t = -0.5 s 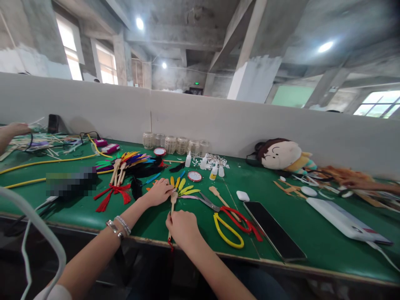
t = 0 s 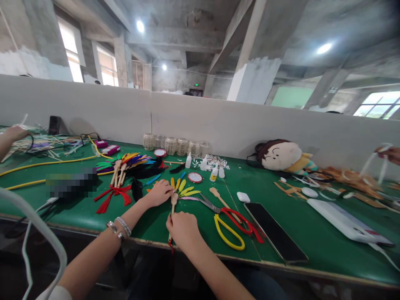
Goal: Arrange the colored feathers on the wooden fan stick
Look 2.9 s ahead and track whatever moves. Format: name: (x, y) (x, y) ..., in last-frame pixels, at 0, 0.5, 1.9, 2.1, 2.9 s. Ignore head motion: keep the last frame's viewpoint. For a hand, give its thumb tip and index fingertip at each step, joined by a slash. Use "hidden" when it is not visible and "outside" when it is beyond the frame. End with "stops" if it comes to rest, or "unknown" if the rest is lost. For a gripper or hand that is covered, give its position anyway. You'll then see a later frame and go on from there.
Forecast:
left hand: (175, 190)/(173, 195) (175, 191)/(173, 195) (175, 180)/(171, 190) unknown
right hand: (171, 216)/(173, 222) (171, 216)/(172, 222) (171, 215)/(173, 223) (171, 215)/(174, 223) (183, 189)/(184, 194)

